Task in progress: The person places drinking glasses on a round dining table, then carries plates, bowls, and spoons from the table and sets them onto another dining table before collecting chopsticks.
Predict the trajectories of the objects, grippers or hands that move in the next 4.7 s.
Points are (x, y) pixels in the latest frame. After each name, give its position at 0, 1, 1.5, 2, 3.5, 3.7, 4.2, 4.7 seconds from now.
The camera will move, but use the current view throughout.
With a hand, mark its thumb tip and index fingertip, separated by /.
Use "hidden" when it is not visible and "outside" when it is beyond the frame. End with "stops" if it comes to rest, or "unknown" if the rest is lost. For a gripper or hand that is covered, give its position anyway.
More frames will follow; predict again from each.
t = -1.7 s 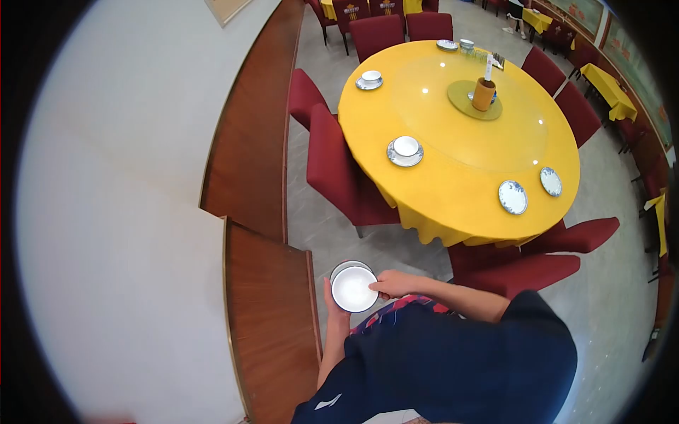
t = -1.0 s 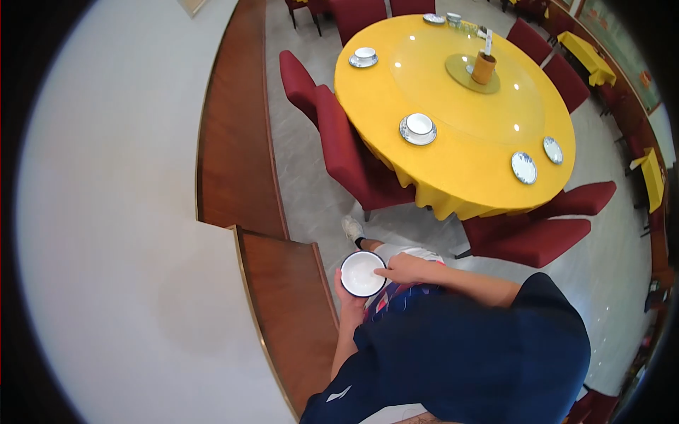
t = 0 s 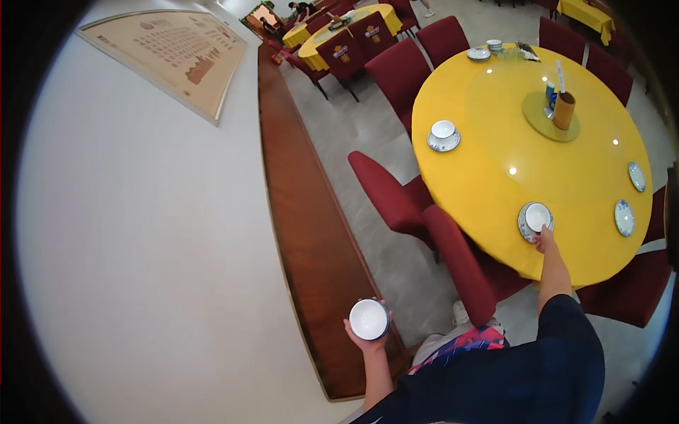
white bowl with blue rim: (368, 319) (338, 224) (312, 228) hidden hidden hidden hidden hidden
white bowl with blue rim: (538, 217) (341, 206) (302, 214) (302, 177) (318, 101) (327, 95) (362, 70) (374, 65)
white bowl with blue rim: (443, 130) (443, 130) (443, 130) (443, 130) (443, 130) (443, 130) (447, 128) (444, 115)
left hand: (345, 320)/(361, 301) (326, 216)/(343, 209) (299, 221)/(313, 214) (293, 176)/(306, 175) (317, 97)/(329, 100) (326, 91)/(337, 94) (362, 65)/(373, 70) (376, 60)/(386, 66)
right hand: (544, 221)/(536, 232) (359, 214)/(362, 229) (318, 215)/(326, 225) (312, 181)/(318, 191) (375, 108)/(372, 113) (417, 124)/(417, 132) (443, 137)/(439, 138) (440, 125)/(435, 126)

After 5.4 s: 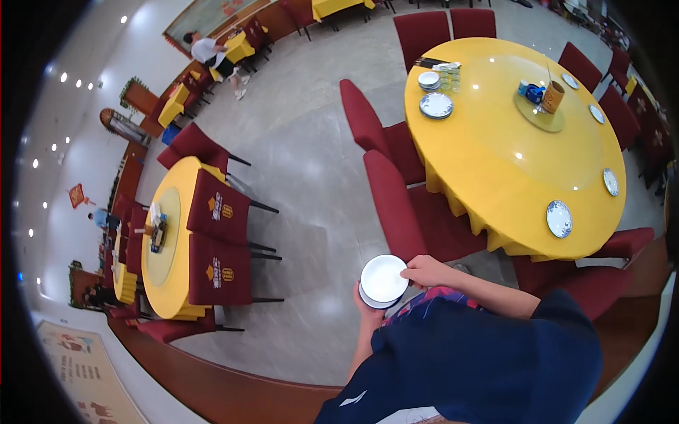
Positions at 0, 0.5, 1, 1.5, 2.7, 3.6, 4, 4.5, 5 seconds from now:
white bowl with blue rim: (384, 278) (326, 307) (298, 236) (295, 162) (312, 77) (367, 64) (409, 61) (425, 68) (430, 68)
left hand: (356, 282)/(375, 270) (309, 303)/(329, 293) (286, 237)/(305, 234) (288, 162)/(305, 164) (310, 72)/(318, 79) (368, 63)/(378, 67) (411, 60)/(419, 65) (429, 65)/(436, 67) (434, 67)/(437, 69)
right hand: (405, 272)/(412, 282) (338, 300)/(350, 305) (308, 235)/(321, 240) (302, 157)/(312, 156) (318, 82)/(325, 81) (367, 71)/(375, 75) (407, 67)/(409, 76) (424, 76)/(426, 81) (427, 71)/(428, 78)

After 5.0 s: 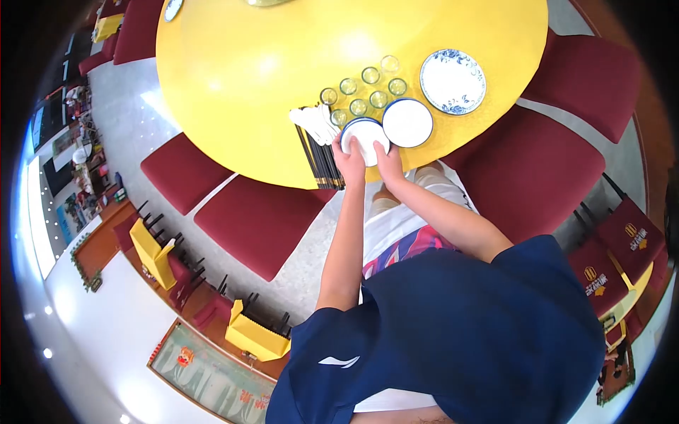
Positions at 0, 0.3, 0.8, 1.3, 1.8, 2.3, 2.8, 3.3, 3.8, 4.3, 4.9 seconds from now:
left hand: (351, 137)/(343, 134) (355, 139)/(344, 140) (343, 215)/(344, 207) (321, 321)/(324, 318) (265, 300)/(266, 294) (240, 292)/(243, 287) (198, 278)/(200, 273) (191, 265)/(194, 260) (150, 214)/(153, 209) (147, 172)/(150, 168) (104, 142)/(107, 136)
right hand: (377, 142)/(383, 135) (375, 145)/(382, 136) (375, 167)/(378, 164) (325, 245)/(329, 238) (231, 261)/(214, 248) (212, 245)/(191, 239) (216, 245)/(211, 244) (192, 238)/(191, 235) (159, 204)/(165, 199) (137, 168)/(144, 165) (148, 138)/(153, 136)

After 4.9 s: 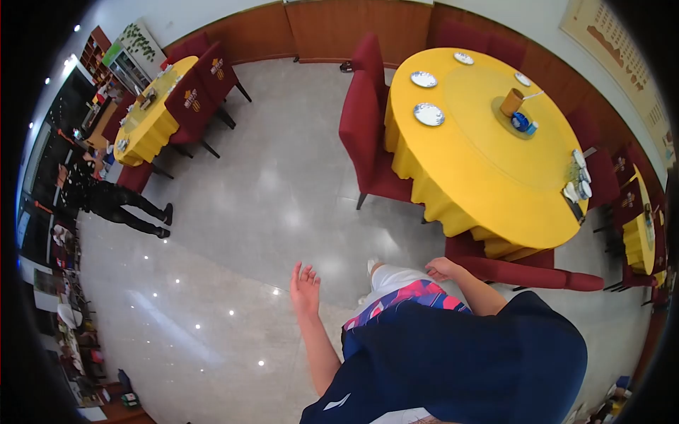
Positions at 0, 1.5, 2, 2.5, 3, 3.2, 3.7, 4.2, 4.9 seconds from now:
blue-patterned white plate: (429, 114) (429, 114) (431, 117) (423, 98) (418, 73) (415, 69) (415, 68) (429, 82) (440, 74)
left hand: (295, 273)/(300, 262) (294, 77)/(297, 83) (314, 50)/(315, 55) (337, 49)/(338, 53) (343, 40)/(343, 44) (342, 37)/(342, 41) (355, 33)/(355, 36) (392, 28)/(391, 30) (432, 23)/(432, 25)
right hand: (428, 264)/(427, 266) (428, 123)/(421, 128) (428, 125)/(421, 131) (417, 103)/(414, 100) (414, 80)/(409, 77) (413, 77)/(410, 73) (412, 76)/(411, 72) (419, 86)/(417, 86) (433, 75)/(432, 79)

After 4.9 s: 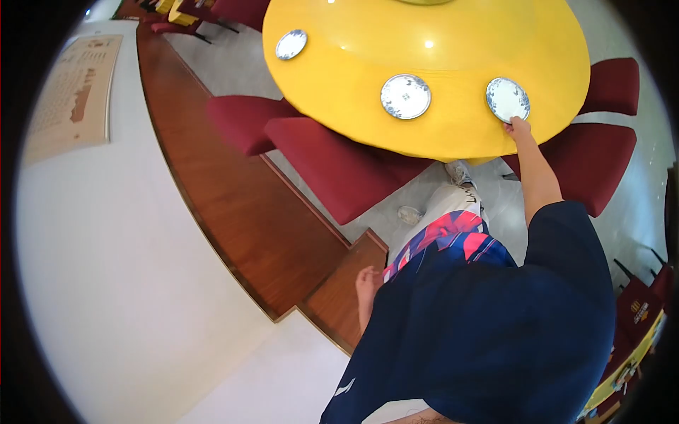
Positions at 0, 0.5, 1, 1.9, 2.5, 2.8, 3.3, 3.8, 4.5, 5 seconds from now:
blue-patterned white plate: (508, 101) (454, 101) (406, 96) (402, 106) (382, 101) (381, 103) (375, 102) (362, 90) (315, 64) (291, 59)
left hand: (371, 270)/(373, 267) (325, 256)/(329, 252) (311, 256)/(316, 255) (285, 252)/(289, 251) (254, 203)/(260, 203) (253, 196)/(258, 195) (215, 196)/(221, 194) (205, 160)/(210, 159) (203, 124)/(208, 125) (196, 106)/(199, 107)
right hand: (509, 117)/(511, 114) (457, 114)/(456, 111) (417, 111)/(417, 112) (413, 118)/(424, 120) (387, 118)/(395, 121) (378, 118)/(386, 120) (382, 112)/(387, 118) (360, 104)/(368, 104) (310, 76)/(318, 75) (289, 69)/(300, 70)

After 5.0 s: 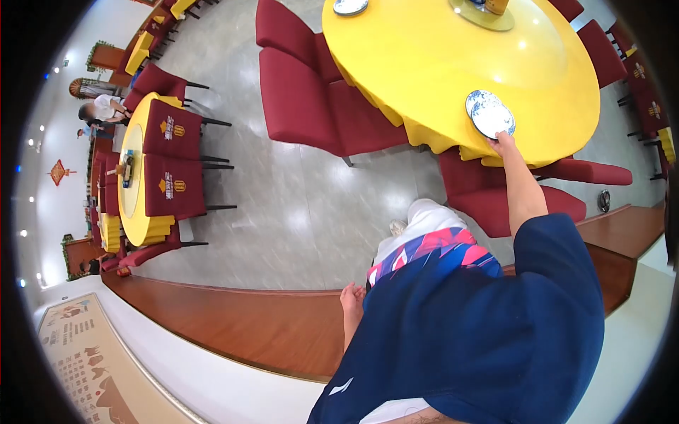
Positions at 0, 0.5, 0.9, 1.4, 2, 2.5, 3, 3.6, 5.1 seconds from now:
blue-patterned white plate: (493, 119) (488, 111) (482, 112) (473, 109) (443, 86) (433, 72) (315, 115) (213, 199) (197, 23)
left hand: (352, 284)/(355, 282) (357, 278)/(359, 278) (366, 158)/(368, 161) (453, 110)/(448, 117) (432, 82)/(423, 87) (417, 70)/(411, 70) (296, 123)/(289, 113) (202, 211)/(201, 201) (193, 24)/(197, 20)
right hand: (495, 131)/(497, 127) (493, 124)/(494, 122) (496, 118)/(501, 120) (488, 108)/(490, 113) (457, 76)/(461, 80) (443, 59)/(444, 61) (322, 95)/(314, 87) (212, 182)/(209, 177) (203, 14)/(206, 12)

